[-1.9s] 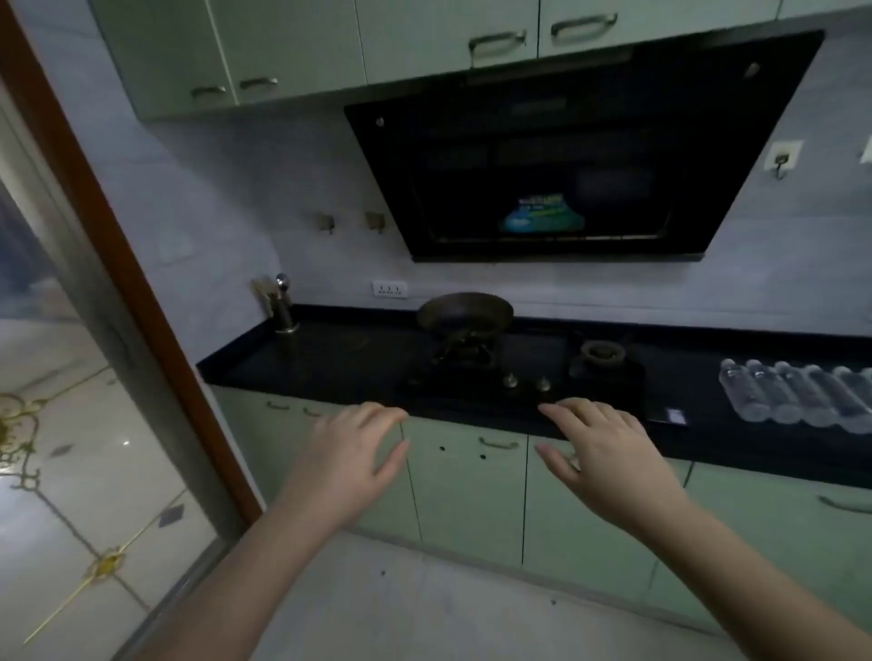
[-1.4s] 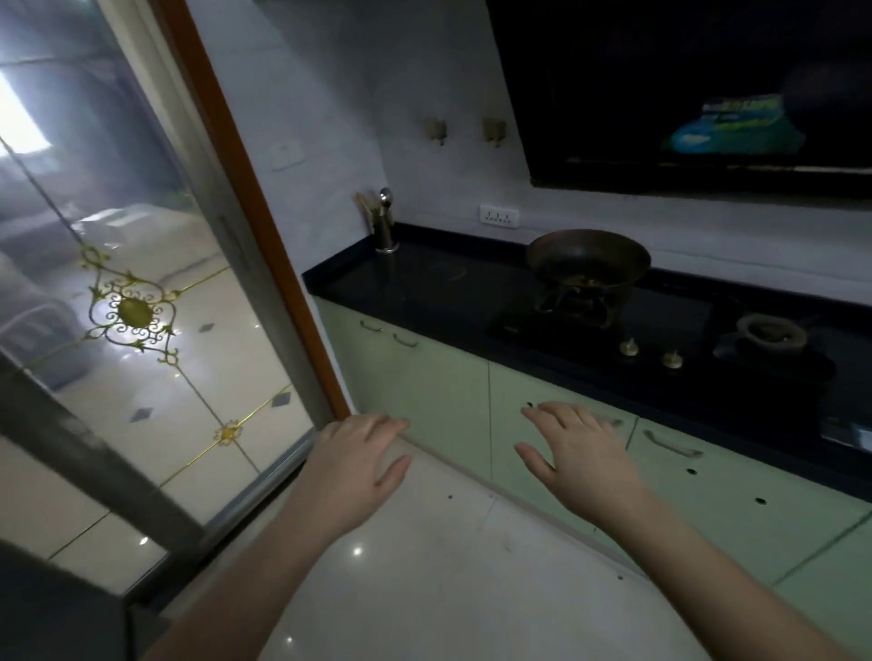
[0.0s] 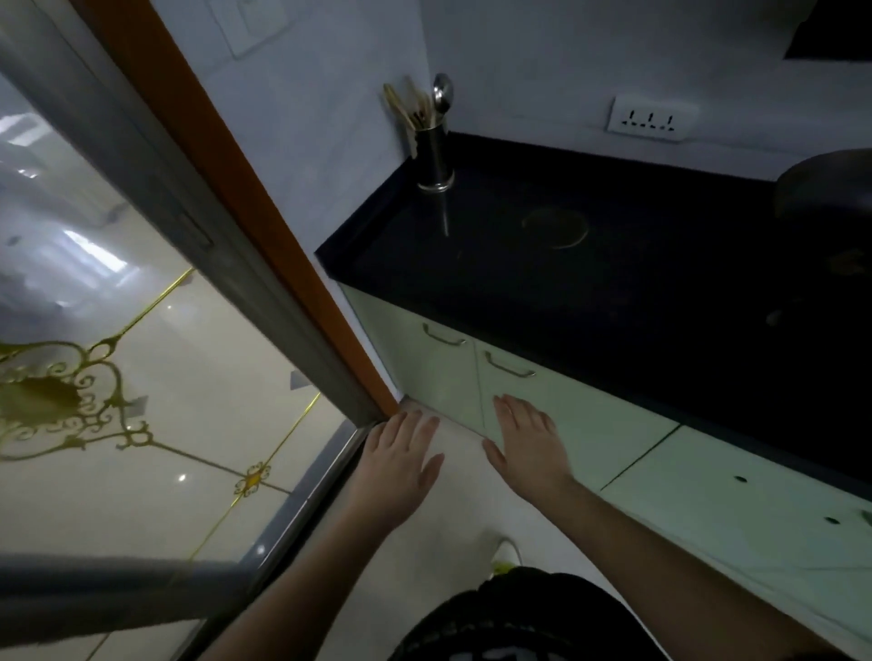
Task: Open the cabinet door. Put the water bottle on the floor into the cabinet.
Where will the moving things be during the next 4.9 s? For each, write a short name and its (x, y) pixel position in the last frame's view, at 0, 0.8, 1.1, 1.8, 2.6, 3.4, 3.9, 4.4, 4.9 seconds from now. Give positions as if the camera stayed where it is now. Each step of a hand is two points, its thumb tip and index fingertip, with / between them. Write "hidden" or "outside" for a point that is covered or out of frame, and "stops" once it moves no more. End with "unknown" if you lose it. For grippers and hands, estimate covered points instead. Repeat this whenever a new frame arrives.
light green cabinet door: (422, 357) (422, 357) (416, 354) (391, 372) (354, 364) (327, 366) (332, 363) (332, 363) hidden
light green cabinet door: (579, 425) (579, 425) (561, 422) (560, 459) (601, 525) (613, 528) stops
left hand: (442, 452)/(433, 416) (450, 382)/(454, 349) (451, 369)/(456, 337) (386, 421)/(392, 395) (323, 429)/(340, 390) (248, 421)/(265, 404) (313, 419)/(332, 407) (474, 591)/(504, 575) outside
right hand: (484, 434)/(498, 392) (471, 379)/(498, 356) (468, 378)/(498, 358) (453, 449)/(481, 461) (565, 638)/(578, 581) (407, 522)/(439, 506) (421, 541)/(448, 539) outside outside

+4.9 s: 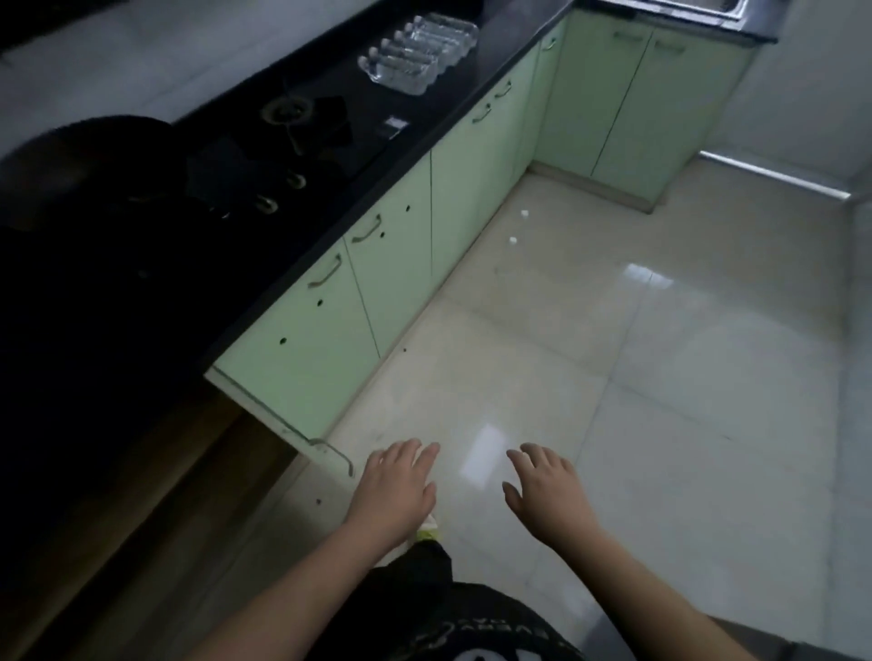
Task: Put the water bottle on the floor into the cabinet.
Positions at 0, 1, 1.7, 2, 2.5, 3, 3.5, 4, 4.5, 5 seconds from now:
clear water bottle with white cap: (511, 253) (511, 253) (511, 253) (511, 253) (511, 253) (511, 253) (511, 253) (511, 253) (517, 251) (576, 208)
clear water bottle with white cap: (523, 226) (523, 226) (523, 226) (523, 226) (523, 226) (523, 226) (523, 226) (523, 226) (526, 230) (587, 186)
left hand: (432, 482)/(433, 440) (608, 269)/(604, 258) (604, 177)/(597, 174) (574, 151)/(565, 148) (564, 152)/(548, 150) (599, 168)/(579, 168) (554, 224)/(539, 231) (522, 256)/(501, 267) (523, 257)/(516, 263) (584, 212)/(575, 225)
right hand: (506, 479)/(510, 450) (678, 298)/(685, 291) (663, 190)/(663, 183) (637, 144)/(633, 139) (615, 116)/(598, 113) (593, 126)/(571, 124) (553, 206)/(541, 194) (524, 241)/(520, 225) (527, 242)/(524, 237) (595, 198)/(586, 198)

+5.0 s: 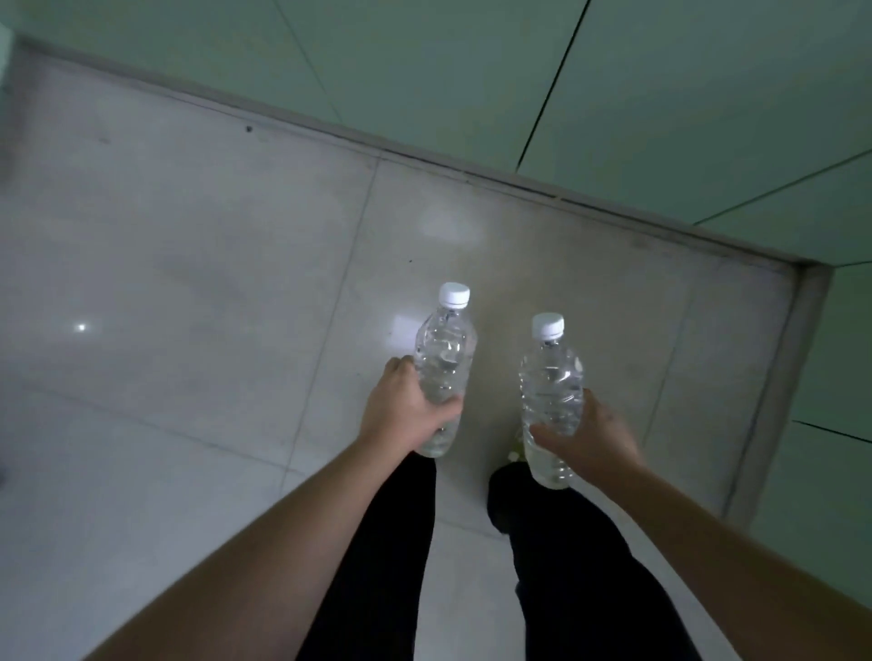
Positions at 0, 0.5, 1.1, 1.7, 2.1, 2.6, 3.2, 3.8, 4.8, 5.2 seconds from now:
right hand: (531, 430)/(551, 403) outside unknown

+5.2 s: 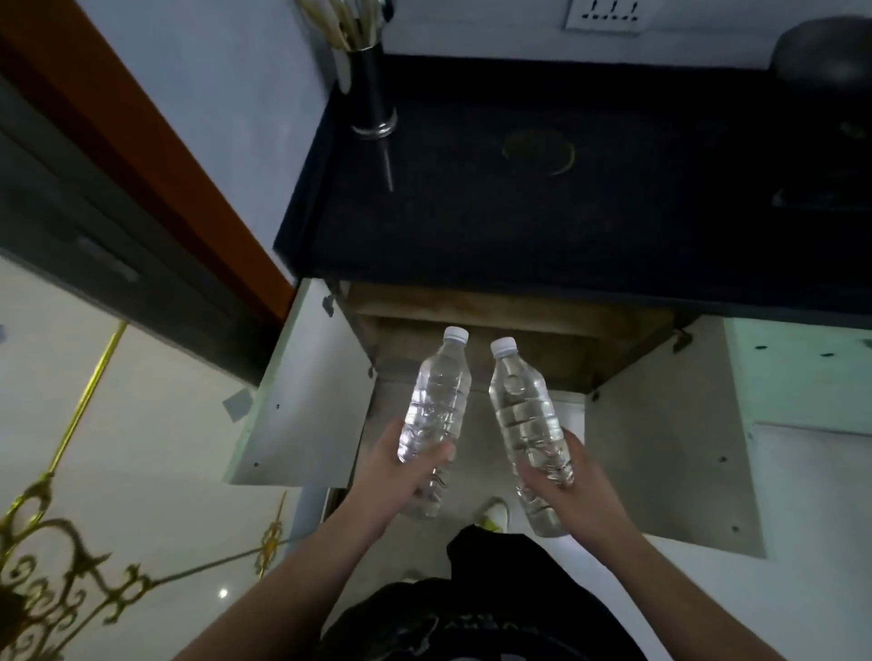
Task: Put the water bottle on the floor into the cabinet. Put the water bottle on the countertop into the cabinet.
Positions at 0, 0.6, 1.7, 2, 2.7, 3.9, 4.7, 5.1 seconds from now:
clear water bottle with white cap: (435, 420) (420, 369) (430, 315) (430, 313) (429, 309) (438, 277) hidden hidden
clear water bottle with white cap: (530, 435) (485, 369) (462, 320) (461, 310) (463, 309) (460, 279) hidden hidden
left hand: (454, 446)/(436, 436) (431, 391)/(422, 374) (442, 324)/(433, 319) (443, 318)/(431, 317) (438, 344)/(420, 315) (444, 292)/(433, 270) (422, 379)/(421, 359) (410, 443)/(416, 415)
right hand: (516, 463)/(533, 435) (467, 387)/(493, 365) (447, 336)/(465, 322) (449, 320)/(471, 313) (453, 343)/(473, 326) (453, 295)/(472, 282) (457, 395)/(470, 380) (494, 455)/(511, 431)

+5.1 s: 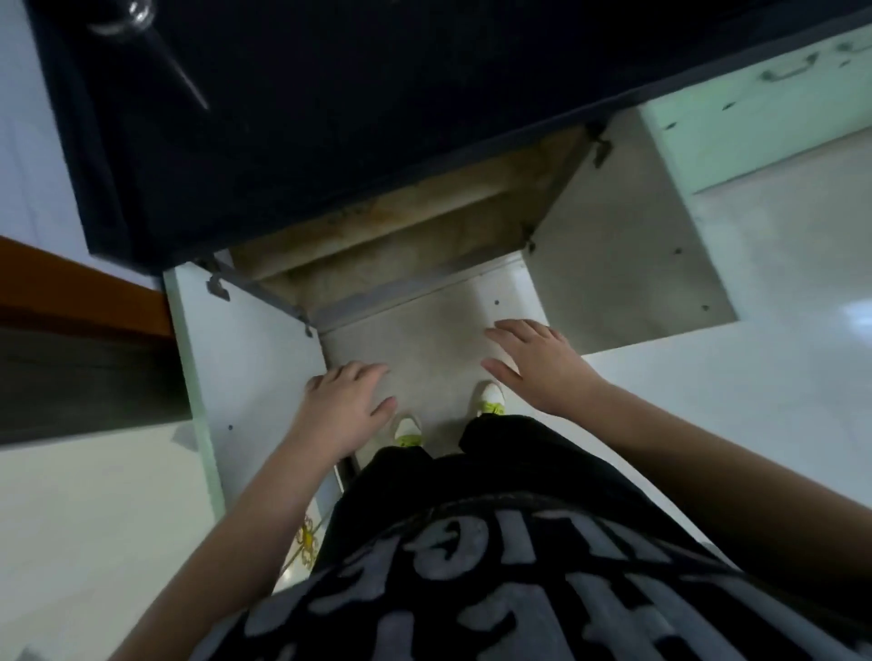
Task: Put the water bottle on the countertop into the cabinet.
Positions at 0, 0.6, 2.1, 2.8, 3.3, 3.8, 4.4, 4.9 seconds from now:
left hand: (394, 392)/(384, 361) (563, 357)/(573, 319) outside outside outside outside outside outside
right hand: (484, 360)/(487, 327) (676, 445)/(701, 426) outside outside outside outside outside outside

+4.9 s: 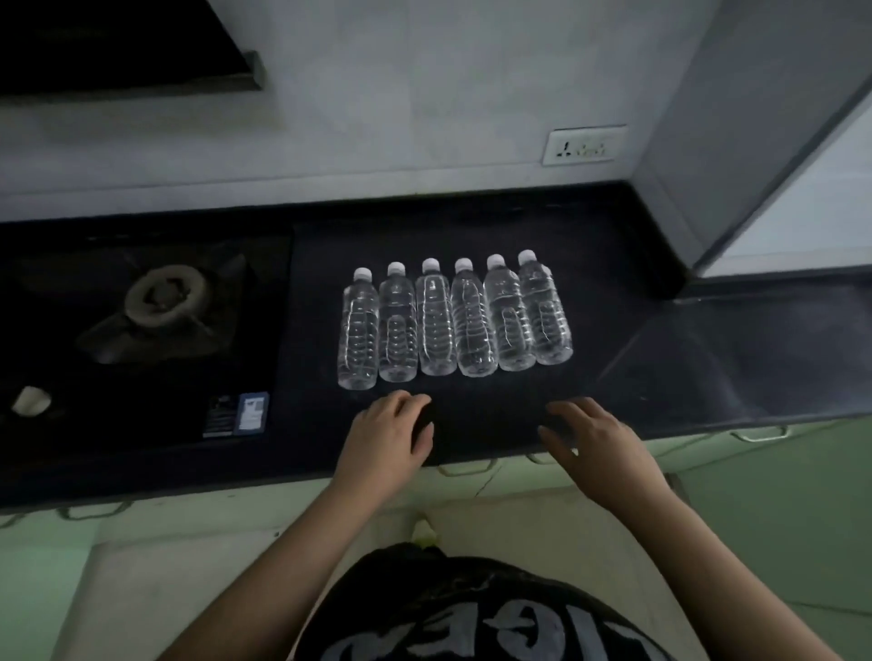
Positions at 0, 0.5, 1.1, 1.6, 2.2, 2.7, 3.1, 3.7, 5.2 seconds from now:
clear water bottle with white cap: (473, 319) (473, 319) (473, 319) (476, 320) (479, 365) (469, 396) (460, 414) (512, 539) outside
clear water bottle with white cap: (545, 309) (545, 309) (541, 299) (548, 311) (567, 354) (577, 390) (579, 400) (598, 532) outside
left hand: (431, 425)/(427, 395) (440, 351)/(435, 317) (487, 316)/(450, 296) (493, 329)/(474, 294) (499, 394)/(489, 350) (489, 441)/(479, 379) (485, 458)/(473, 398) (556, 573)/(508, 510) unknown
right hand: (540, 430)/(547, 409) (530, 360)/(537, 342) (533, 317)/(542, 289) (541, 332)/(548, 300) (562, 384)/(569, 346) (562, 438)/(580, 386) (572, 451)/(602, 391) (636, 591)/(613, 506) outside

